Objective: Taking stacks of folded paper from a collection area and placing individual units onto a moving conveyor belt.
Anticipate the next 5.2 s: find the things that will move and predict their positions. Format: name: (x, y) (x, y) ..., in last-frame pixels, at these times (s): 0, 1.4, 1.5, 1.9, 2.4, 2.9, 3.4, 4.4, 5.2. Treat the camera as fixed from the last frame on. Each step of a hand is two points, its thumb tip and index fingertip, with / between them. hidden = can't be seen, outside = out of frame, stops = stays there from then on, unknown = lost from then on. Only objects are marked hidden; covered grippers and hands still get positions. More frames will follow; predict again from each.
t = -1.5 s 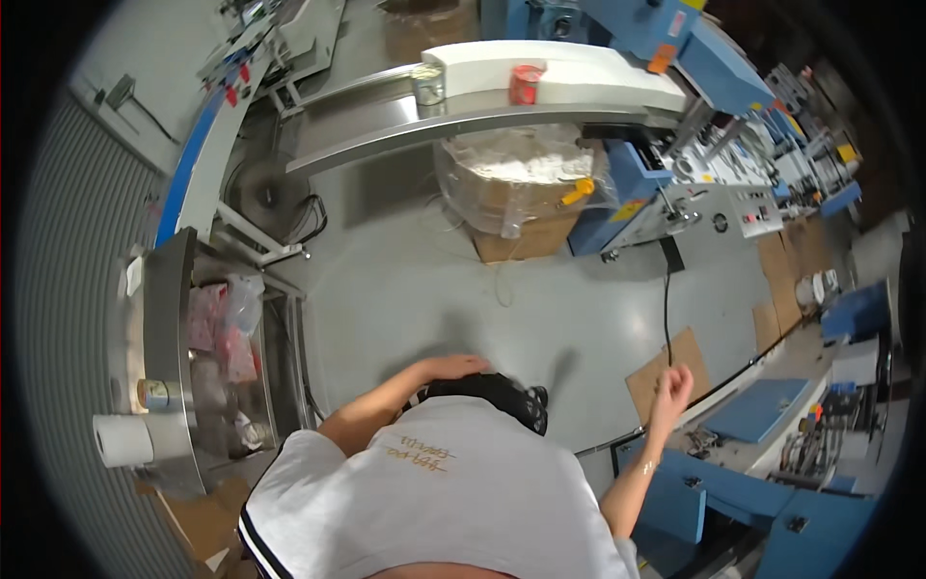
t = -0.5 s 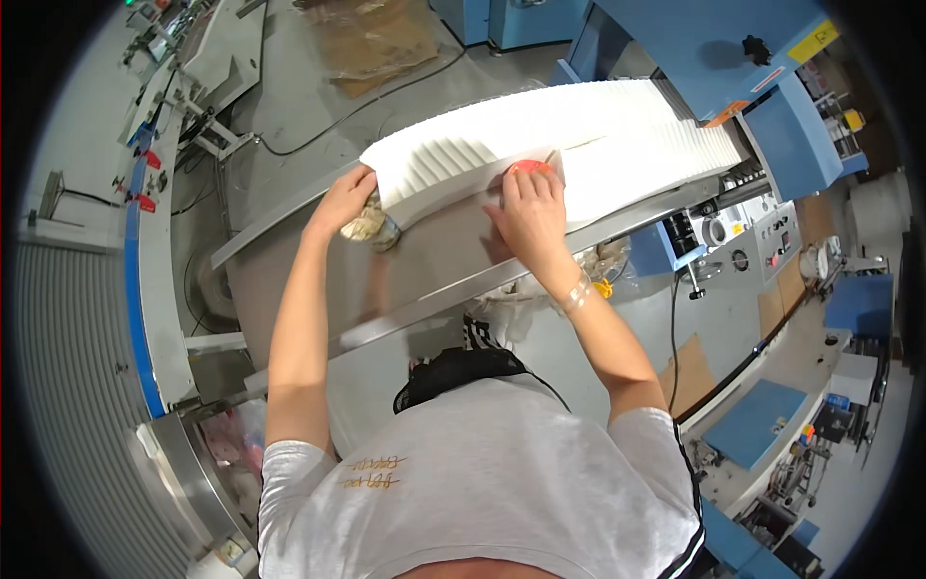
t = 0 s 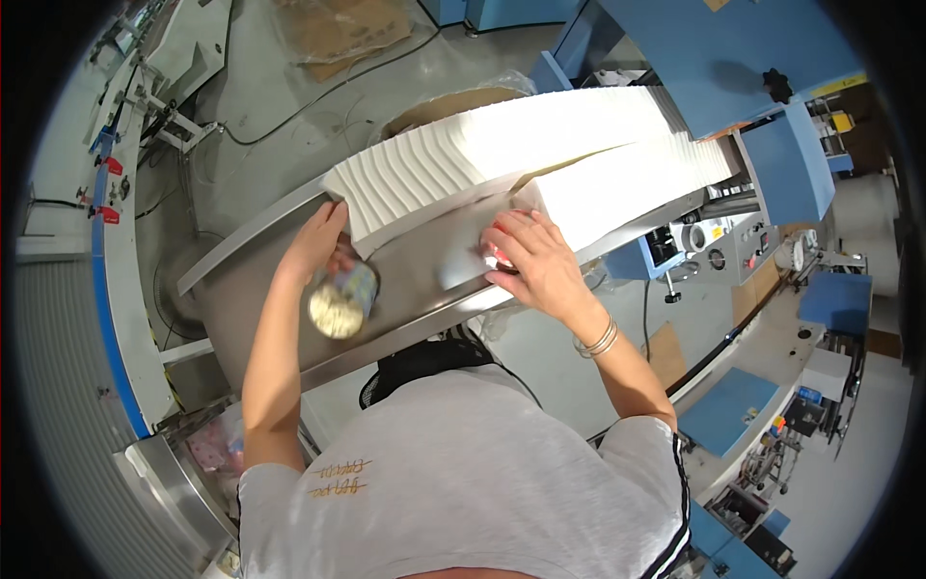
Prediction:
long stack of folded white paper: (470, 156) (471, 159) (471, 159) (471, 161) (458, 159) (319, 230) (357, 208) (363, 216) (333, 254)
blue and yellow can: (343, 300) (346, 316) (346, 316) (346, 316) (346, 316) (346, 316) (346, 316) (550, 136) (541, 145)
left hand: (346, 209)/(352, 226) (335, 186)/(348, 188) (336, 185)/(349, 187) (343, 183)/(348, 188) (361, 184)/(350, 194) (220, 269)/(240, 262) (245, 261)/(255, 248) (240, 268)/(247, 258) (214, 303)/(219, 284)
right hand: (500, 269)/(497, 230) (603, 99)/(604, 94) (601, 98)/(602, 93) (592, 105)/(598, 106) (555, 110)/(578, 116) (386, 177)/(430, 179) (386, 258)/(423, 226) (541, 133)/(564, 101) (410, 192)/(428, 213)

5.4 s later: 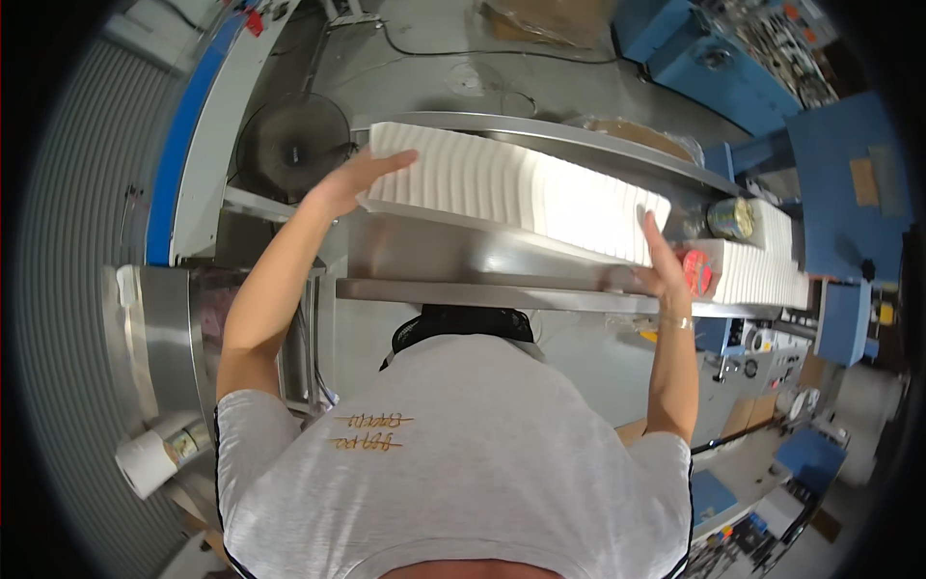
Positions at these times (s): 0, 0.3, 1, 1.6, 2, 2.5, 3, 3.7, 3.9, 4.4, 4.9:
long stack of folded white paper: (518, 191) (519, 197) (334, 177) (181, 372) (167, 382) (168, 372) (161, 372) (164, 382) (162, 378) (165, 384) (166, 387)
folded white paper bundle: hidden hidden hidden hidden hidden hidden (83, 302) (73, 233) stops
folded white paper bundle: hidden hidden hidden hidden hidden hidden hidden (93, 317) (103, 308) (144, 207) (96, 160)
folded white paper bundle: hidden hidden hidden hidden hidden hidden hidden hidden hidden (77, 331) (146, 245)
left hand: (416, 159)/(412, 148) (444, 188)/(432, 161) (267, 243)/(246, 213) (173, 418)/(187, 412) (169, 419)/(156, 444) (180, 303)/(158, 313) (182, 306)/(169, 301) (185, 315)/(168, 311) (182, 310)/(168, 312) (185, 322)/(169, 317) (182, 332)/(168, 334)
right hand: (645, 214)/(622, 223) (601, 238)/(594, 229) (484, 148)/(484, 111) (186, 307)/(170, 308) (163, 317)/(172, 299) (178, 291)/(178, 291) (188, 283)/(176, 294) (178, 260)/(160, 263) (181, 286)/(171, 293) (177, 206)/(162, 193) (178, 211)/(185, 201)

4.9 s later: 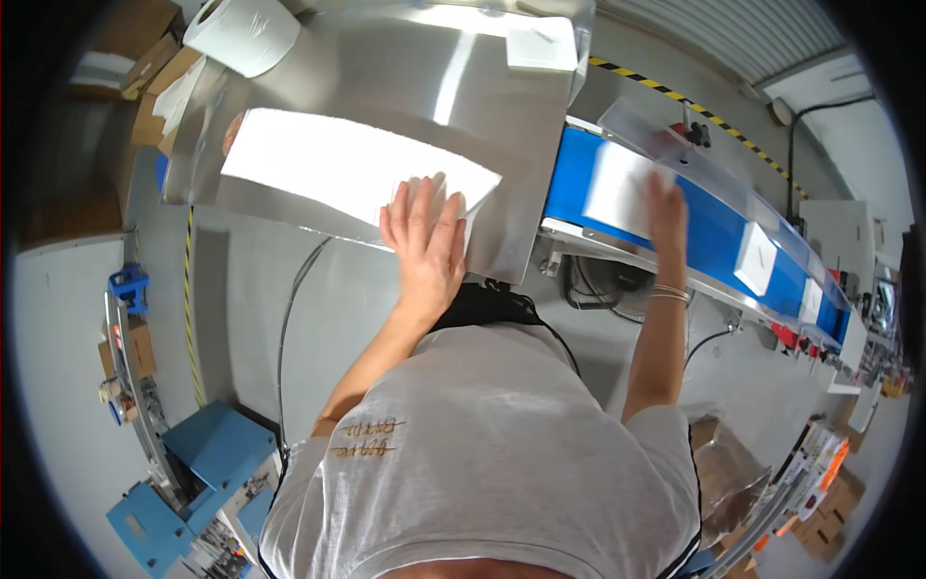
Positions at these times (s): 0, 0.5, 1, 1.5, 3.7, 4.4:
long stack of folded white paper: (359, 165) (354, 166) (352, 165) (350, 164) (331, 156) (343, 158)
folded white paper bundle: (625, 191) (792, 295) (792, 295) (792, 295) hidden hidden
folded white paper bundle: hidden (488, 199) (490, 204) (616, 193) hidden hidden
left hand: (454, 225)/(454, 196) (452, 236)/(473, 216) (456, 235)/(471, 218) (445, 225)/(447, 196) (444, 227)/(432, 198) (440, 238)/(451, 216)
right hand: (643, 188)/(650, 189) (489, 219)/(485, 167) (496, 222)/(496, 179) (626, 197)/(639, 180) (467, 201)/(460, 174) (484, 201)/(483, 165)

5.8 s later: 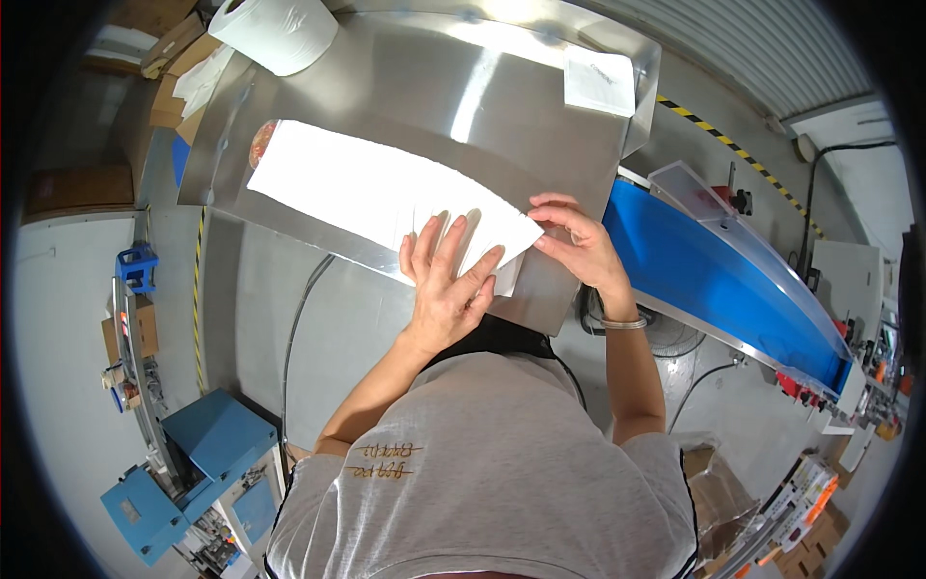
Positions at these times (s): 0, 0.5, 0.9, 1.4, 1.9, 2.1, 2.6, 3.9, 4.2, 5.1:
long stack of folded white paper: (383, 188) (382, 186) (382, 187) (384, 186) (382, 190) (376, 188) (375, 180) (363, 181) (360, 180) (353, 175)
folded white paper bundle: (517, 242) (517, 243) (517, 247) (521, 253) (697, 260) (731, 294) (731, 294) (731, 294) hidden hidden
folded white paper bundle: hidden hidden hidden hidden hidden (519, 268) (653, 249) (807, 369) stops
folded white paper bundle: hidden hidden hidden hidden hidden hidden hidden (533, 349) (662, 246) (792, 401)
left hand: (484, 279)/(500, 254) (486, 278)/(497, 245) (485, 279)/(494, 244) (491, 276)/(495, 242) (479, 261)/(483, 229) (478, 268)/(493, 243) (466, 246)/(466, 214) (451, 242)/(446, 213) (432, 234)/(434, 208) (425, 227)/(432, 204)
right hand: (538, 242)/(529, 217) (538, 243)/(532, 220) (538, 247)/(533, 224) (538, 247)/(527, 218) (706, 250)/(728, 257) (599, 249)/(618, 208) (675, 225)/(682, 236) (521, 223)/(523, 198) (677, 230)/(688, 236) (674, 228)/(697, 227)

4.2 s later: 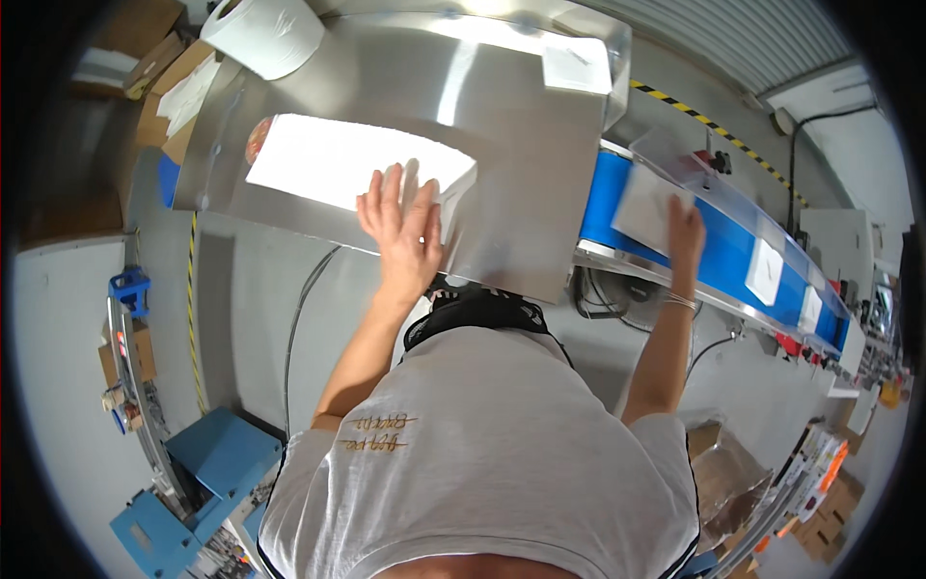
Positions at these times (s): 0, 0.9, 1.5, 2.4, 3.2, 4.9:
long stack of folded white paper: (359, 165) (351, 162) (345, 162) (340, 159) (334, 157) (321, 155)
folded white paper bundle: (651, 208) (798, 291) (798, 291) (798, 291) hidden hidden
folded white paper bundle: hidden (669, 213) (799, 298) (799, 298) (799, 298) hidden
folded white paper bundle: hidden hidden (611, 196) (757, 264) (757, 264) hidden
folded white paper bundle: hidden hidden hidden (634, 201) (746, 261) (746, 261)
folded white paper bundle: hidden hidden hidden hidden (618, 192) (790, 284)
left hand: (431, 213)/(432, 187) (424, 207)/(430, 184) (408, 203)/(406, 176) (397, 197)/(398, 172) (388, 192)/(389, 167) (364, 186)/(366, 163)
right hand: (664, 201)/(675, 207) (661, 197)/(683, 195) (630, 185)/(633, 188) (655, 205)/(672, 186) (627, 197)/(633, 178) (669, 203)/(687, 200)

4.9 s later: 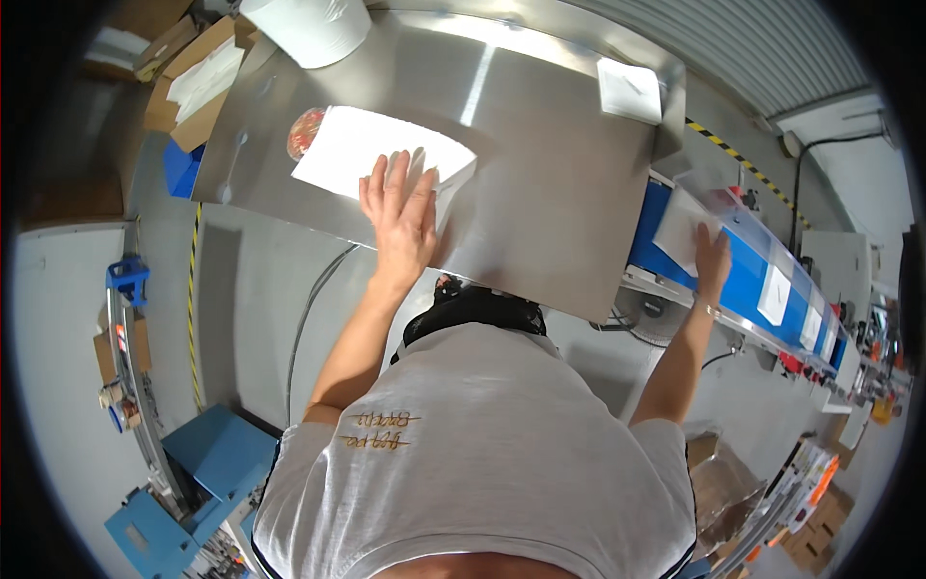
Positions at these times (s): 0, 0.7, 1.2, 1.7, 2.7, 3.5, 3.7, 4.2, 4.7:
long stack of folded white paper: (382, 159) (375, 158) (373, 153) (366, 159) (367, 156) (365, 153) (356, 144) (358, 150) (351, 140)
folded white paper bundle: (686, 232) (765, 281) (765, 281) (765, 281) hidden hidden hidden hidden hidden
folded white paper bundle: hidden (641, 215) (815, 316) (815, 316) (815, 316) hidden hidden hidden hidden
folded white paper bundle: hidden hidden (447, 190) (679, 224) (779, 273) (779, 273) (779, 273) hidden hidden
folded white paper bundle: hidden hidden hidden hidden (676, 223) (763, 277) stops
folded white paper bundle: hidden hidden hidden hidden hidden (662, 210) (775, 279) stops
folded white paper bundle: hidden hidden hidden hidden hidden hidden (396, 141) (515, 172) (706, 242)
left hand: (426, 198)/(434, 173) (412, 193)/(415, 170) (426, 201)/(432, 182) (396, 186)/(400, 164) (386, 181)/(393, 159) (374, 176)/(378, 154) (381, 178)/(387, 159) (367, 171)/(363, 145) (370, 179)/(378, 159)
right hand: (698, 231)/(715, 229) (666, 233)/(667, 214) (473, 184)/(468, 148) (696, 222)/(708, 224) (692, 221)/(712, 222) (694, 229)/(706, 210) (652, 192)/(675, 181) (548, 161)/(551, 160) (567, 176)/(582, 145)

